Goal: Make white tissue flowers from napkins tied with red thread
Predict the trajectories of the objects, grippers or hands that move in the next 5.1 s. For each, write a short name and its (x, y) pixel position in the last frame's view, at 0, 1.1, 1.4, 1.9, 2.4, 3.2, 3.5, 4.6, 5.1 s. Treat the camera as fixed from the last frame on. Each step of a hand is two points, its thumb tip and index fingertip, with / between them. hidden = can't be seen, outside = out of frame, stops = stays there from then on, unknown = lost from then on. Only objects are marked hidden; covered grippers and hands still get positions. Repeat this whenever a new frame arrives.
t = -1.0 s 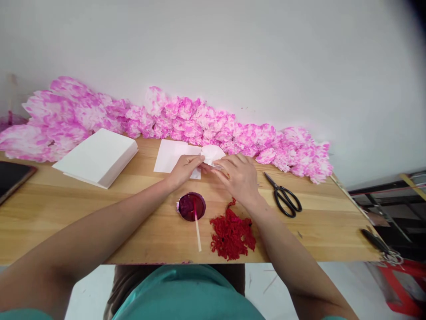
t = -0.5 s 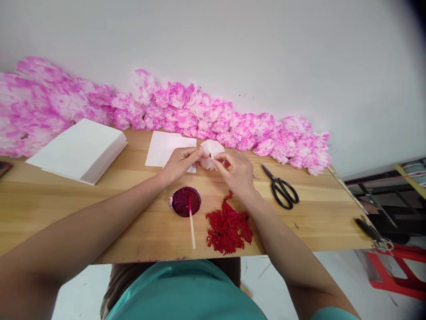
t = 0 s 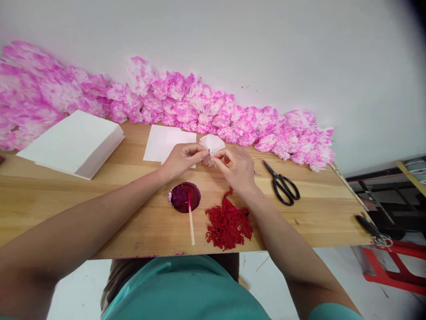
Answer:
right hand: (212, 157)/(215, 160) (212, 157)/(215, 161) (213, 159)/(211, 160) (215, 157)/(212, 159) (213, 158)/(216, 162) (214, 158)/(207, 156) (212, 159)/(203, 155) (212, 159)/(208, 158) (213, 159)/(209, 161)

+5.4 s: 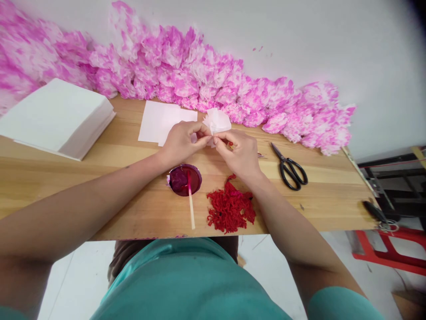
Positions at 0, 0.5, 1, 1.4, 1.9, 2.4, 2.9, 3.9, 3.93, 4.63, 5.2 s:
right hand: (217, 139)/(212, 142) (217, 138)/(213, 142) (216, 140)/(212, 142) (217, 138)/(212, 142) (216, 139)/(213, 143) (218, 137)/(212, 140) (216, 137)/(214, 140) (217, 139)/(212, 142) (217, 139)/(213, 142) (220, 138)/(216, 141) (224, 134)/(221, 136)

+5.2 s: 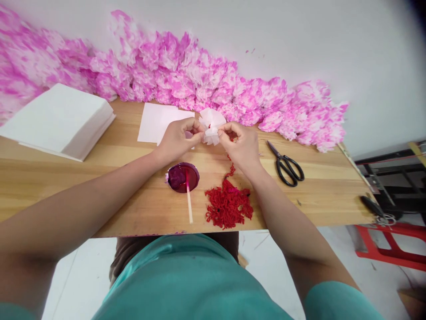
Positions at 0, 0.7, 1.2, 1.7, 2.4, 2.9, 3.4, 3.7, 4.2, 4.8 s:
white tissue flower: (212, 125) (209, 126) (210, 129) (209, 131) (213, 127) (215, 126) (221, 127) (228, 119) (233, 103) (216, 120)
left hand: (203, 135)/(204, 135) (205, 136)/(203, 138) (203, 129)/(201, 134) (209, 132)/(203, 136) (209, 130)/(205, 129) (207, 124)/(202, 129) (208, 125)/(204, 130) (221, 99)/(209, 115) (225, 92)/(217, 109) (211, 107)/(207, 117)
right hand: (220, 133)/(217, 135) (214, 131)/(212, 126) (219, 127)/(213, 126) (214, 129)/(210, 126) (220, 127)/(214, 127) (225, 122)/(218, 124) (232, 114)/(225, 121) (239, 107)/(233, 107) (250, 91)/(242, 95) (224, 102)/(218, 103)

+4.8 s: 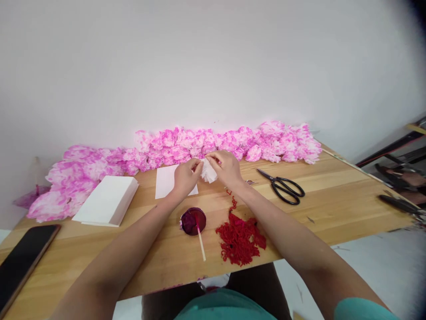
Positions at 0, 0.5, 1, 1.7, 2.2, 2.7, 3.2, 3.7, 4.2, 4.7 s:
white tissue flower: (208, 170) (209, 163) (206, 164) (209, 167) (203, 156) (204, 156) (208, 153) (205, 159) stops
left hand: (202, 163)/(201, 169) (201, 162)/(201, 168) (205, 162)/(202, 175) (209, 166)/(202, 178) (195, 154)/(200, 165) (202, 159)/(204, 167) (188, 151)/(193, 156) (200, 160)/(202, 149) (193, 160)/(198, 158) (187, 150)/(186, 159)
right hand: (208, 158)/(205, 159) (215, 151)/(210, 156) (209, 159)/(210, 160) (209, 159)/(209, 163) (222, 145)/(218, 151) (209, 158)/(210, 160) (218, 149)/(220, 157) (213, 153)/(215, 159) (207, 158)/(208, 144) (209, 161)/(211, 142)

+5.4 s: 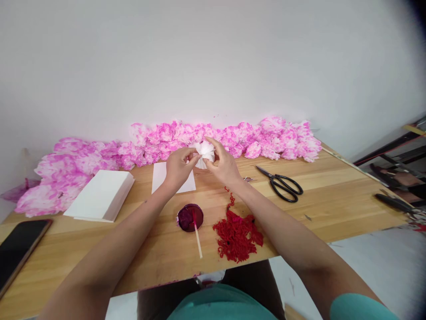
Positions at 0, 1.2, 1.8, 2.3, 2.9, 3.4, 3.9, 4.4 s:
white tissue flower: (204, 154) (199, 163) (199, 159) (199, 161) (197, 161) (207, 153) (205, 160) (209, 157)
left hand: (200, 155)/(199, 156) (199, 161)/(204, 158) (198, 161)/(202, 157) (198, 161)/(205, 157) (198, 161)/(203, 159) (195, 156)/(194, 158) (206, 166)/(201, 163) (204, 160)/(201, 159)
right hand: (207, 160)/(204, 138) (204, 156)/(202, 153) (206, 156)/(205, 159) (211, 150)/(211, 155) (205, 157)/(207, 158) (211, 151)/(213, 156) (206, 157)/(208, 160) (208, 155)/(206, 155)

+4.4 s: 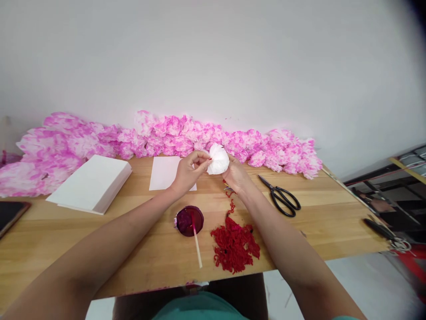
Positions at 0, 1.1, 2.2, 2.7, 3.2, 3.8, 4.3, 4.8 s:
white tissue flower: (217, 159) (209, 160) (213, 157) (211, 162) (208, 163) (206, 163) (206, 164) (210, 167)
left hand: (212, 162)/(209, 160) (209, 164)/(211, 162) (207, 161)/(205, 158) (206, 168)/(207, 164) (210, 169)/(210, 163) (209, 169)/(208, 158) (208, 171)/(204, 164) (212, 174)/(206, 166)
right hand: (216, 157)/(213, 156) (216, 157)/(216, 160) (216, 157)/(214, 160) (214, 161)/(212, 165) (219, 155)/(214, 157) (228, 149)/(221, 149) (214, 160)/(215, 162) (219, 156)/(219, 161)

